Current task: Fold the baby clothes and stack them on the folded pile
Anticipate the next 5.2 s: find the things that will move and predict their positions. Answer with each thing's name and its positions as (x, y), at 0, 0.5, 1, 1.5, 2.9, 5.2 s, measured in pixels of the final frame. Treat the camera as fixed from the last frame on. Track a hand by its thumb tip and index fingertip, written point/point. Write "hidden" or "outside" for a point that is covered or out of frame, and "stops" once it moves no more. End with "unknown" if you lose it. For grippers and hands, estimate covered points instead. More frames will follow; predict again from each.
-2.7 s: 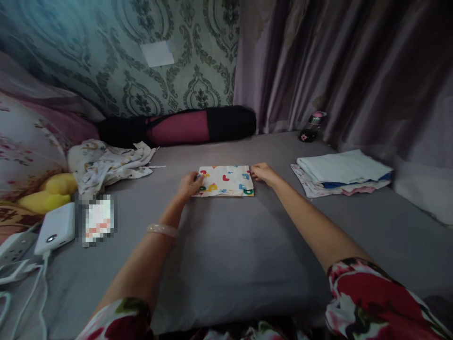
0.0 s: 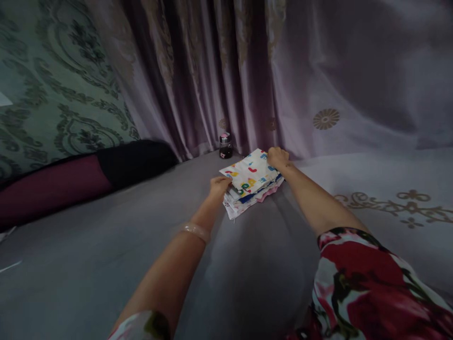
right hand: (268, 156)/(269, 155) (255, 160)/(254, 159) (254, 164)/(254, 161) (231, 174)/(232, 167) (168, 205)/(174, 198) (91, 284)/(98, 264)

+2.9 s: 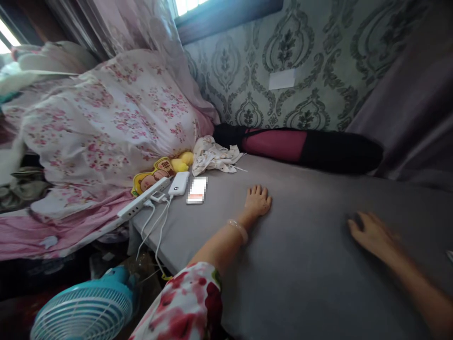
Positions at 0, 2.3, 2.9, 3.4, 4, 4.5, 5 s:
white long-sleeved baby shirt with lion print: (212, 154) hidden (244, 163) (268, 192) (276, 206) (285, 212) (291, 218)
right hand: (353, 215)/(355, 213) (278, 217)/(279, 207) (282, 215)/(280, 206) (341, 195)/(323, 194) (350, 191)/(344, 200) (375, 202)/(366, 204) (371, 210)/(366, 210)

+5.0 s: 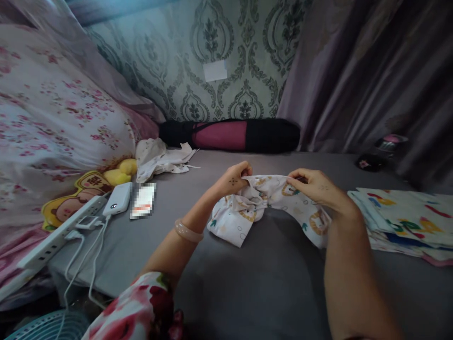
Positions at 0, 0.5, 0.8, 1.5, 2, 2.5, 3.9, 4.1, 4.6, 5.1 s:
white long-sleeved baby shirt with lion print: (251, 200) (249, 205) (253, 205) (258, 201) (261, 199) (249, 195) (244, 156) stops
left hand: (247, 182)/(249, 178) (257, 185)/(261, 179) (250, 177)/(255, 175) (264, 203)/(252, 201) (258, 212)/(252, 206) (223, 183)/(220, 182) unknown
right hand: (286, 180)/(284, 181) (267, 183)/(263, 182) (267, 180)/(261, 176) (269, 173)/(271, 180) (277, 171)/(275, 171) (274, 175)/(273, 173) (302, 115)/(299, 121) (300, 111)/(298, 121) (296, 113)/(296, 119) (298, 118)/(288, 117)

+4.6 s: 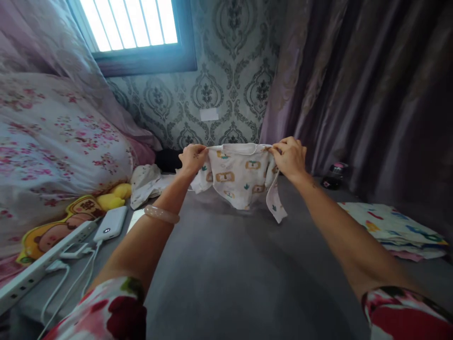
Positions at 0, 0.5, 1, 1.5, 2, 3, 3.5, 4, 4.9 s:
white long-sleeved baby shirt with lion print: (239, 176) (238, 177) (232, 191) (234, 226) (237, 230) (235, 222) (236, 224) (239, 221) (233, 222)
left hand: (207, 150)/(207, 150) (207, 150)/(210, 151) (191, 159)/(195, 160) (192, 167)/(196, 169) (216, 194)/(215, 194) (218, 190)/(214, 192) (219, 191)/(215, 191) (248, 199)/(250, 200) (264, 207)/(262, 199)
right hand: (270, 148)/(270, 151) (272, 151)/(265, 150) (266, 166)/(265, 163) (261, 172)/(260, 172) (255, 196)/(255, 197) (248, 192)/(248, 192) (244, 191)/(246, 191) (278, 210)/(281, 215) (299, 198)/(299, 197)

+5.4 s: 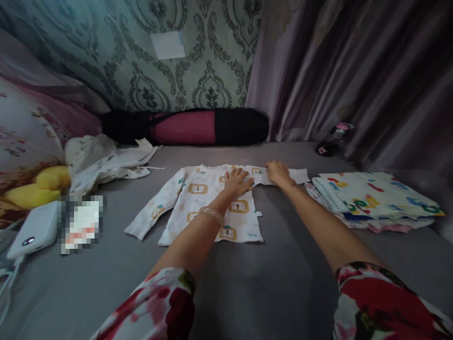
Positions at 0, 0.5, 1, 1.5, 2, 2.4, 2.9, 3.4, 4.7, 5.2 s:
left hand: (253, 181)/(249, 174) (257, 187)/(247, 171) (252, 188)/(242, 176) (218, 213)/(215, 196) (156, 205)/(156, 199) (148, 214)/(142, 213) (145, 210)/(138, 211) (122, 177)/(131, 170) (179, 187)/(172, 190) (182, 190)/(175, 187)
right hand: (268, 169)/(265, 168) (256, 177)/(257, 169) (255, 177)/(255, 167) (228, 177)/(233, 167) (219, 179)/(224, 169) (210, 177)/(219, 168) (209, 176)/(218, 168) (188, 177)/(191, 170) (250, 175)/(248, 180) (246, 191)/(250, 194)

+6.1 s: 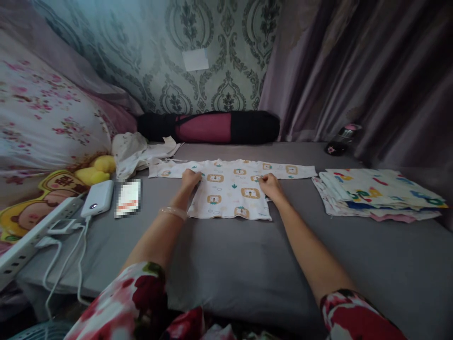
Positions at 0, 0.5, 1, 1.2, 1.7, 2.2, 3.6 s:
left hand: (200, 175)/(199, 178) (205, 180)/(202, 181) (204, 176)/(201, 175) (201, 179)/(198, 174) (204, 201)/(200, 185) (198, 214)/(202, 204) (232, 171)/(226, 164)
right hand: (260, 179)/(261, 180) (259, 197)/(258, 190) (262, 202)/(257, 197) (262, 203)/(257, 197) (267, 215)/(261, 207) (263, 214)/(261, 206) (235, 170)/(238, 163)

